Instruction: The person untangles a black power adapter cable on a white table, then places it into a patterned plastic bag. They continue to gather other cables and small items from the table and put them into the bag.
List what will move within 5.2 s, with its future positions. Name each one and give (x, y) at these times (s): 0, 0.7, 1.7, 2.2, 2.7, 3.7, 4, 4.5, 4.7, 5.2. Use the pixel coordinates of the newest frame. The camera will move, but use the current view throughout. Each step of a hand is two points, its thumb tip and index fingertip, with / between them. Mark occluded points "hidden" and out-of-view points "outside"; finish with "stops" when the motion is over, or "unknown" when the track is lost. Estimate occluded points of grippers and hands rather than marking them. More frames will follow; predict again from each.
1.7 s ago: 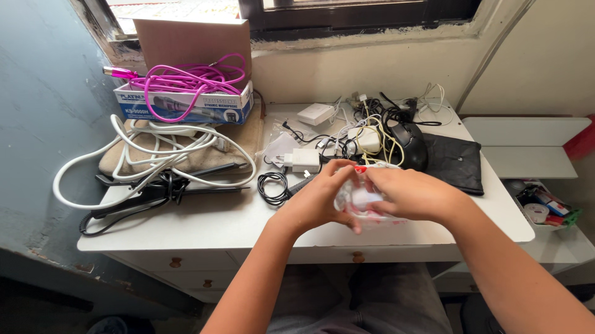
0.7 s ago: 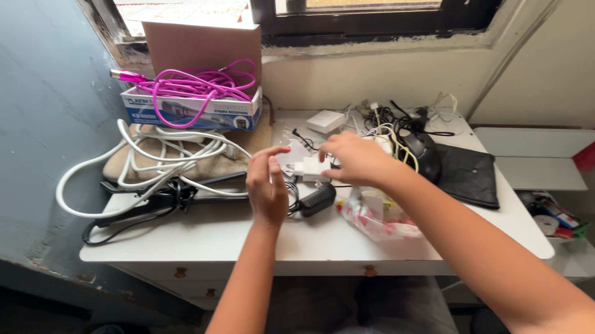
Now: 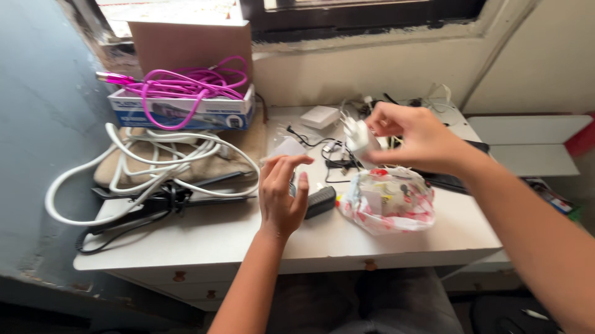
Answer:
white plastic bag with red pattern: (387, 199) (399, 202) (397, 200) (417, 200) (419, 194) (415, 197) (382, 206) (382, 206) (382, 206) (407, 193)
white charger plug: (360, 139) (404, 201) hidden hidden hidden hidden hidden hidden hidden hidden
small flat white box: (320, 117) (320, 117) (320, 117) (320, 117) (320, 117) (320, 117) (320, 117) (312, 115) (310, 107) (402, 140)
left hand: (304, 173)/(309, 161) (386, 211)/(363, 216) (397, 222)/(382, 199) (425, 215)/(434, 197) (416, 207)/(423, 193) (404, 197)/(417, 192) (293, 145)/(292, 125) (284, 145)/(280, 120) (289, 144)/(290, 129) (383, 194)/(366, 169)
right hand: (367, 158)/(381, 136) (413, 218)/(403, 198) (419, 205)/(401, 185) (433, 193)/(427, 184) (447, 187)/(435, 165) (439, 170)/(432, 142) (350, 164)/(344, 156) (324, 122)/(316, 112) (322, 113)/(320, 104) (423, 135)/(410, 126)

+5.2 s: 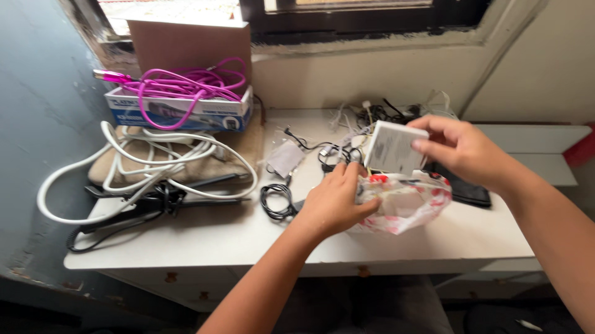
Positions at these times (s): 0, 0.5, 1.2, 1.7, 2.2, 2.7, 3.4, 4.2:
white plastic bag with red pattern: (402, 201) (386, 206) (376, 205) (407, 205) (407, 205) (391, 212) (388, 212) (383, 211)
small flat white box: (396, 148) (391, 200) (384, 205) (396, 215) (396, 215) hidden hidden hidden
black power adapter with coiled cable: (282, 202) (282, 202) (282, 202) (289, 219) (290, 215) (430, 199) (395, 197) (395, 206)
left hand: (375, 204)/(359, 178) (364, 187)/(357, 180) (362, 181)/(350, 171) (286, 235)/(277, 212) (279, 203)/(272, 198) (361, 192)/(349, 170) (353, 192)/(352, 176) (370, 186)/(367, 176)
right hand: (417, 145)/(405, 135) (406, 201)/(399, 186) (397, 201)/(386, 191) (310, 233)/(294, 206) (289, 231)/(292, 200) (435, 213)/(415, 191) (394, 201)/(371, 180) (388, 208)/(388, 185)

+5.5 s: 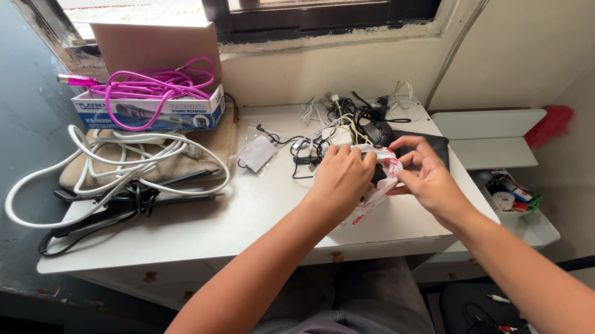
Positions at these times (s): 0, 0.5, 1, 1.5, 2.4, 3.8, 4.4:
white plastic bag with red pattern: (374, 186) (370, 194) (348, 202) (353, 203) (335, 191) (309, 91) (278, 87)
black power adapter with coiled cable: (378, 173) (376, 177) (363, 179) (360, 180) (358, 186) (312, 91) (279, 86)
left hand: (367, 186)/(364, 164) (376, 182)/(360, 169) (349, 169)/(341, 162) (335, 173)/(339, 160) (340, 156)/(346, 144) (299, 121)/(258, 52) (267, 104)/(237, 62)
right hand: (396, 172)/(393, 150) (372, 197)/(368, 164) (371, 189)/(384, 169) (369, 186)/(384, 175) (354, 206)/(340, 179) (306, 130)/(309, 89) (281, 113)/(282, 86)

